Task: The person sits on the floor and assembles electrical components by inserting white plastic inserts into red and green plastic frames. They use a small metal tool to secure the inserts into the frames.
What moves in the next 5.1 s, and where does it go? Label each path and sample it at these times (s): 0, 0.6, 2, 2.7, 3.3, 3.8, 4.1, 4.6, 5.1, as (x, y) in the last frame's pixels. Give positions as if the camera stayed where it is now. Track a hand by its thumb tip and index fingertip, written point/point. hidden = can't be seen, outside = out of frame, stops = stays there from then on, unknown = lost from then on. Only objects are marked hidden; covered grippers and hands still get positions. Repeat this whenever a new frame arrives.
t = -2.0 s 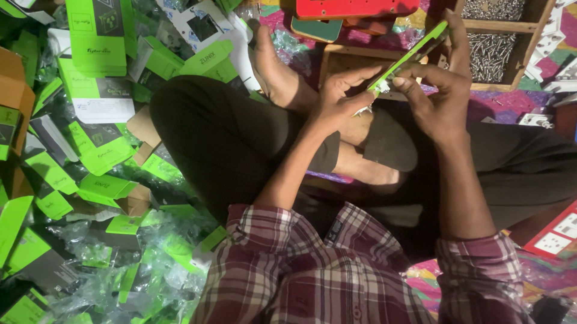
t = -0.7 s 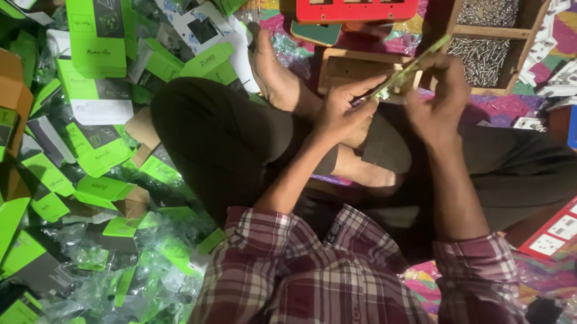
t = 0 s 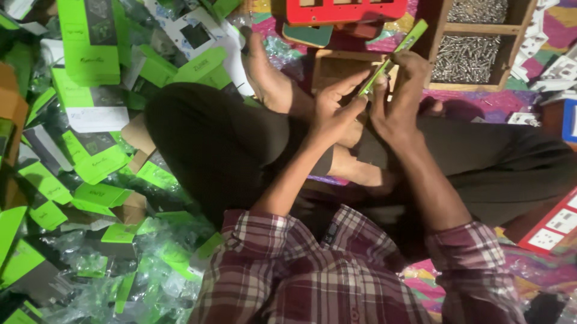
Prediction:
green plastic switchboard frame: (390, 61) (394, 61) (393, 86) (383, 94) (385, 95) (382, 94) (373, 115) (382, 113) (381, 110)
white socket insert: hidden hidden (539, 37) (418, 93) (407, 83) (405, 81) (395, 111) (411, 111) (406, 106)
left hand: (363, 99)/(369, 71) (366, 102)/(370, 73) (367, 119)/(385, 62) (359, 126)/(386, 67) (368, 129)/(388, 73) (368, 127)/(395, 88) (355, 148)/(393, 104) (395, 136)/(399, 95) (391, 126)/(390, 95)
right hand: (383, 75)/(400, 56) (392, 75)/(407, 59) (521, 39)/(551, 16) (407, 105)/(425, 71) (427, 73)/(430, 70) (405, 82)/(417, 63) (468, 62)/(471, 51) (467, 64)/(471, 58) (429, 93)/(429, 92)

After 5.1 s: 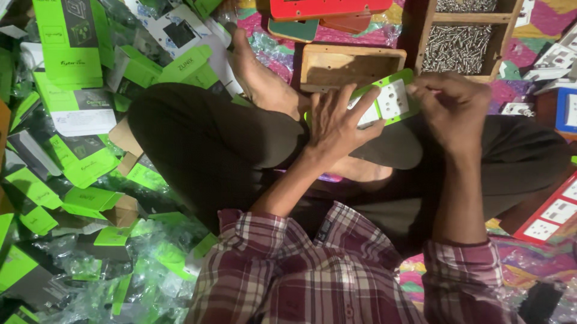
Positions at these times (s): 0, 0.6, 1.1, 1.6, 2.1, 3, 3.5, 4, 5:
green plastic switchboard frame: (368, 105) (362, 105) (365, 108) (368, 114) (364, 109) (361, 111) (358, 110) (362, 118) (337, 89)
white socket insert: (393, 100) (387, 101) (392, 106) (395, 112) (393, 110) (391, 109) (390, 106) (396, 117) (340, 63)
left hand: (379, 121)/(377, 89) (378, 122)/(376, 87) (382, 128)/(380, 89) (379, 139)/(391, 90) (376, 135)/(383, 90) (383, 127)/(379, 95) (380, 128)/(376, 91) (379, 124)/(380, 110) (339, 82)/(351, 70)
right hand: (416, 86)/(416, 85) (395, 100)/(393, 88) (394, 89)/(403, 77) (405, 92)/(406, 80) (393, 91)/(399, 74) (389, 97)/(405, 80) (385, 107)/(402, 77) (393, 119)/(413, 95) (439, 3)/outside

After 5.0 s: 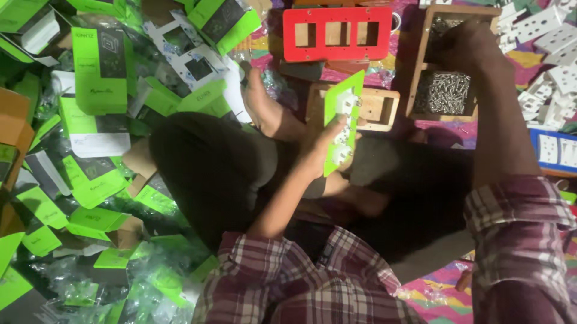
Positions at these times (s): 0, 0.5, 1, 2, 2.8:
green plastic switchboard frame: (343, 123) (352, 128) (353, 131) (351, 129) (347, 129)
white socket insert: (346, 102) (356, 102) (358, 106) (355, 104) (348, 103)
left hand: (345, 118)/(355, 107) (343, 110)/(367, 110) (345, 114)/(367, 114) (341, 111)/(363, 115) (336, 111)/(363, 118)
right hand: (427, 55)/(434, 44) (423, 80)/(417, 80) (379, 108)/(376, 114) (398, 119)/(378, 105) (391, 125)/(361, 99)

